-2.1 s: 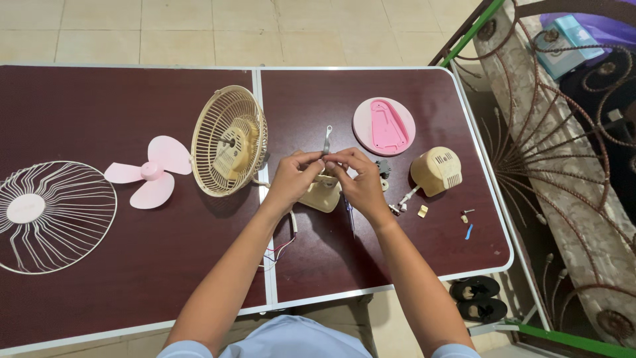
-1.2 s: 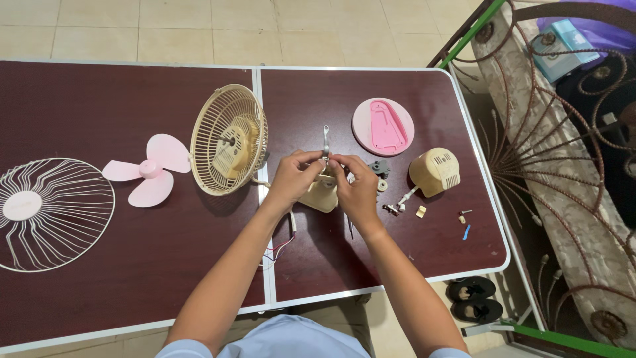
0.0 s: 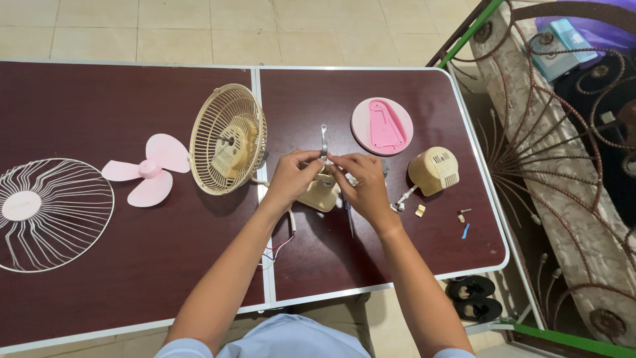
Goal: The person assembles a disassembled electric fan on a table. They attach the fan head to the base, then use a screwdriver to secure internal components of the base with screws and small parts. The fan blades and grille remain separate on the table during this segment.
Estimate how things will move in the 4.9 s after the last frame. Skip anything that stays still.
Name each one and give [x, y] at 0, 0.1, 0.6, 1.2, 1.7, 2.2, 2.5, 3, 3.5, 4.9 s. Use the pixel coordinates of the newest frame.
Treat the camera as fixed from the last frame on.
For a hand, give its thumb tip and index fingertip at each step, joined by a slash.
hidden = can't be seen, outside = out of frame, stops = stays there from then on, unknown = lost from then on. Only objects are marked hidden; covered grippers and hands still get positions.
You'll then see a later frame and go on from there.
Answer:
purple-handled screwdriver: [349, 210] [349, 210] [349, 210] [349, 191] [376, 143] [340, 146] [327, 153] [319, 165] [314, 176] [299, 175]
right hand: [332, 172]/[330, 158] [336, 170]/[334, 157] [351, 188]/[352, 179] [345, 196]/[351, 182] [375, 148]/[375, 134] [356, 143]/[358, 129] [339, 161]/[342, 144] [329, 164]/[328, 156] [328, 172]/[325, 156] [324, 172]/[330, 160]

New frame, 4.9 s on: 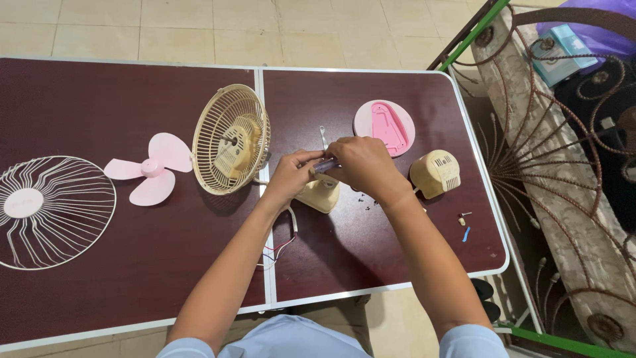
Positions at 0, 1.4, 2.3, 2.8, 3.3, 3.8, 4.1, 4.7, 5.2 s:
small metal link arm: [324, 139] [319, 137] [323, 139] [312, 130] [317, 133] stops
purple-handled screwdriver: [324, 166] [338, 154] [337, 160] [336, 159] [334, 163] [327, 167] [330, 165] [333, 166] [326, 169]
left hand: [321, 161]/[327, 154] [319, 150]/[321, 149] [320, 152]/[322, 152] [308, 142]/[314, 146] [312, 144]/[315, 145] stops
right hand: [328, 172]/[334, 160] [323, 169]/[327, 158] [326, 169]/[329, 163] [322, 162]/[328, 158] [328, 166]/[320, 154] [328, 171]/[320, 157] [328, 167]/[325, 158] [329, 169]/[321, 151] [331, 168]/[322, 157]

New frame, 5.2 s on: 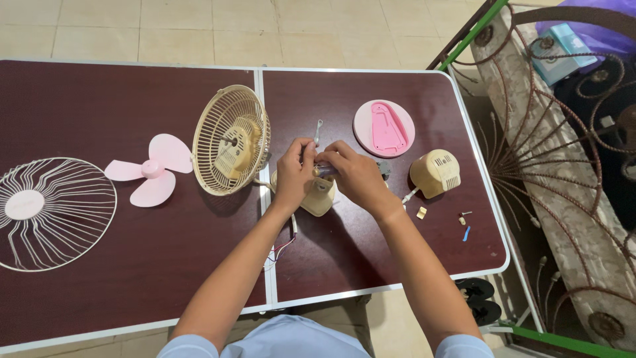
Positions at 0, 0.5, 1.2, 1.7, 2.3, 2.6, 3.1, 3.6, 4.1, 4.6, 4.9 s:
small metal link arm: [318, 133] [318, 133] [343, 143] [362, 152] [362, 151] [361, 150] [358, 151] [355, 152] [356, 151] [351, 149] [335, 138]
purple-handled screwdriver: [325, 170] [327, 171] [393, 190] [397, 196] [388, 198] [389, 198] [384, 207] [387, 210] [399, 202] [387, 197] [399, 194]
left hand: [314, 145]/[315, 146] [313, 145]/[314, 146] [344, 159]/[343, 155] [361, 171]/[361, 165] [361, 169]/[361, 164] [360, 168]/[361, 164] [357, 169]/[357, 164] [355, 169]/[355, 165] [357, 169]/[356, 165] [352, 167]/[352, 162] [337, 158]/[336, 151]
right hand: [330, 169]/[321, 158] [331, 172]/[316, 157] [385, 190]/[387, 182] [393, 199]/[393, 189] [381, 202]/[385, 195] [384, 204]/[386, 196] [378, 211]/[383, 202] [381, 212]/[386, 203] [389, 199]/[390, 189] [383, 200]/[382, 192] [390, 195]/[392, 187]

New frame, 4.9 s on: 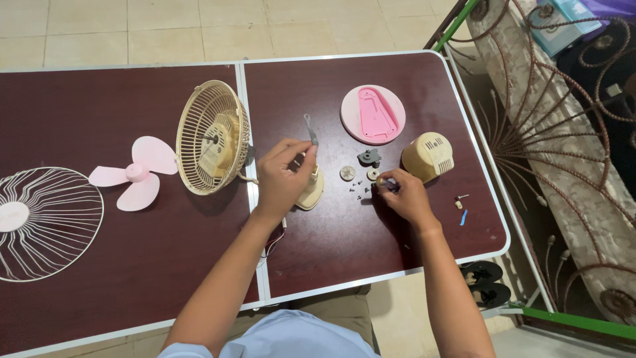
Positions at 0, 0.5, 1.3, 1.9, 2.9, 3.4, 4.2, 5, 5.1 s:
small metal link arm: [311, 130] [299, 126] [295, 135] stops
purple-handled screwdriver: [389, 184] [389, 189] [371, 173] [339, 165] [323, 169] [322, 168] [328, 163] [335, 128] [330, 128]
left hand: [315, 150]/[314, 144] [302, 146]/[301, 140] [296, 152]/[296, 149] stops
right hand: [380, 185]/[382, 177] [381, 188]/[382, 179] [351, 169]/[351, 159] [317, 164]/[314, 154] [313, 163]/[304, 147] [313, 163]/[302, 149] [304, 162]/[302, 149] [338, 126]/[338, 109] [334, 126]/[335, 112]

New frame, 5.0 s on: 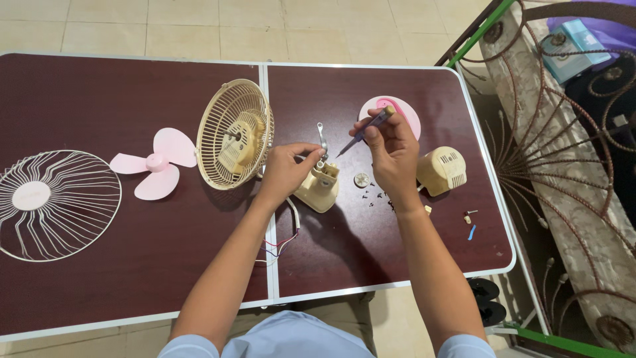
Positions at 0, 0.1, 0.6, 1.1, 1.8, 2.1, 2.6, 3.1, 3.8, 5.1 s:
purple-handled screwdriver: [365, 131] [360, 132] [353, 133] [352, 132] [343, 133] [342, 130] [347, 132] stops
right hand: [368, 130]/[369, 114] [365, 130]/[366, 116] [355, 133]/[357, 119] [355, 133]/[355, 116] [340, 133]/[357, 104] [344, 130]/[360, 104] [348, 127]/[365, 103] [343, 134]/[355, 111] [343, 132]/[358, 107] [344, 138]/[359, 116]

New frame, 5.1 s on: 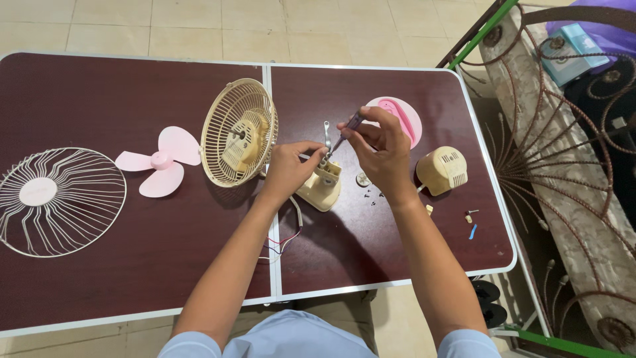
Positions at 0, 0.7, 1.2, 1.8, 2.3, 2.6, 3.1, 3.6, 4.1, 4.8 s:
right hand: [347, 133]/[362, 111] [344, 134]/[358, 109] [348, 132]/[361, 108] [343, 125]/[362, 101] [345, 122]/[359, 99] [339, 127]/[350, 103] [341, 127]/[349, 105] [339, 127]/[346, 106] [335, 129]/[346, 112] [350, 124]/[363, 107]

